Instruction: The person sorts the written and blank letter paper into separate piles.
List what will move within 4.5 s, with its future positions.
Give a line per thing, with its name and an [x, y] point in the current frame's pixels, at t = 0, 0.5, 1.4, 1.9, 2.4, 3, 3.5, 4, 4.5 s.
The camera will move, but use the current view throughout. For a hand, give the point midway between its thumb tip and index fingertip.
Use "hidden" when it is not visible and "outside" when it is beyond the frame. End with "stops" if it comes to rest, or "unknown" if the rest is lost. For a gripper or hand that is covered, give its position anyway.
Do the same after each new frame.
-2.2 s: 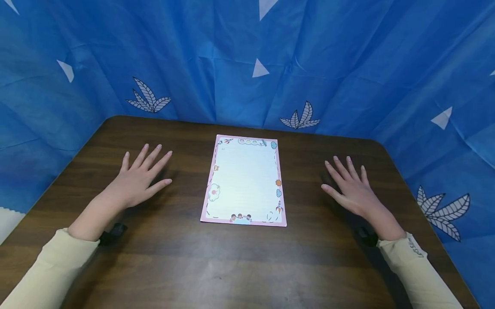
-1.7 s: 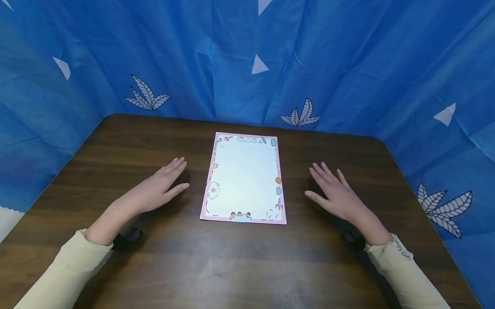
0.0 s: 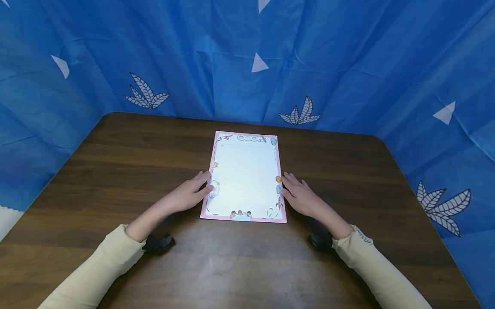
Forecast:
pink-bordered letter paper sheet: [245, 174] [245, 174] [245, 174] [245, 174] [245, 174] [246, 175] [247, 173] [250, 169] [270, 164]
left hand: [210, 180] [212, 181] [213, 181] [212, 180] [208, 173] [209, 175] [210, 176] [212, 172] [232, 168]

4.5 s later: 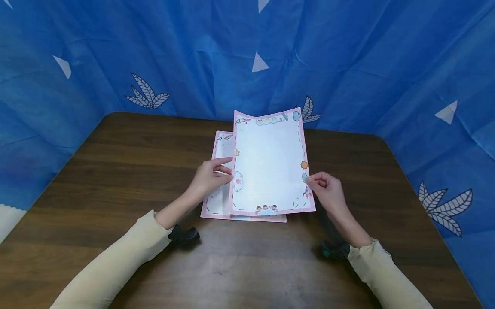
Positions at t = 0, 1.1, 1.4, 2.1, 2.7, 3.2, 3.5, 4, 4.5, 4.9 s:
pink-bordered letter paper sheet: [270, 163] [314, 165] [324, 168] [326, 179] stops
left hand: [231, 168] [277, 176] [286, 176] [294, 185] [293, 182] [292, 184] [290, 183] [282, 180] [268, 176] [247, 173]
right hand: [308, 181] [355, 188] [361, 190] [369, 194] [368, 193] [367, 194] [369, 195] [372, 194] [352, 183] [316, 178]

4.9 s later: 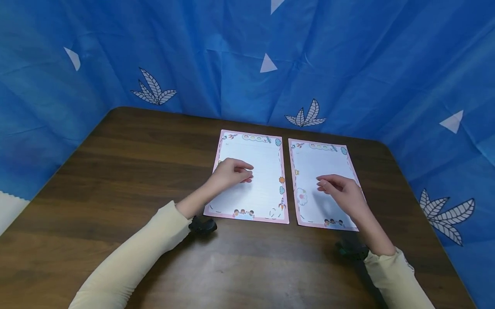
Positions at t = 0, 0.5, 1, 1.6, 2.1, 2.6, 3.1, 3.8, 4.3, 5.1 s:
pink-bordered letter paper sheet: [249, 174] [249, 174] [249, 174] [249, 174] [249, 174] [250, 172] [251, 171] [251, 172] [250, 171] [262, 167]
left hand: [251, 172] [220, 168] [209, 170] [213, 175] [218, 179] [214, 171] [212, 169] [213, 177] [212, 177] [221, 174]
right hand: [320, 180] [290, 184] [284, 187] [285, 188] [283, 190] [283, 184] [283, 191] [285, 190] [286, 190] [297, 188]

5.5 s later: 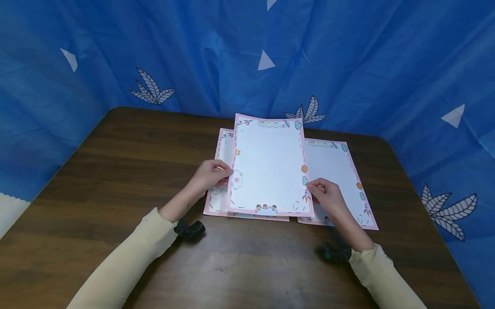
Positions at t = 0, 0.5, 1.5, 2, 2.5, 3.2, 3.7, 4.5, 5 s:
pink-bordered letter paper sheet: [270, 165] [292, 165] [327, 172] [334, 176] [330, 178] [327, 179] stops
left hand: [230, 172] [253, 176] [290, 184] [301, 190] [299, 195] [298, 195] [297, 196] [298, 196] [294, 187]
right hand: [309, 186] [332, 187] [370, 193] [377, 197] [374, 196] [371, 198] [371, 199] [369, 204] [370, 197]

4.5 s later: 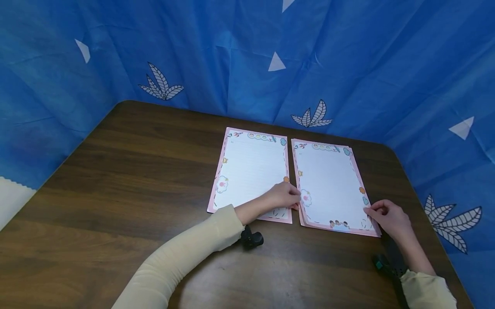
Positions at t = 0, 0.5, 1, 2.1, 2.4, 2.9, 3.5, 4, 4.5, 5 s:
left hand: [302, 199] [298, 190] [302, 187] [303, 186] [303, 185] [304, 186] [276, 168] [224, 162] [211, 161] [212, 165]
right hand: [372, 211] [374, 203] [375, 202] [378, 204] [378, 202] [377, 202] [381, 198] [323, 183] [294, 181] [288, 183]

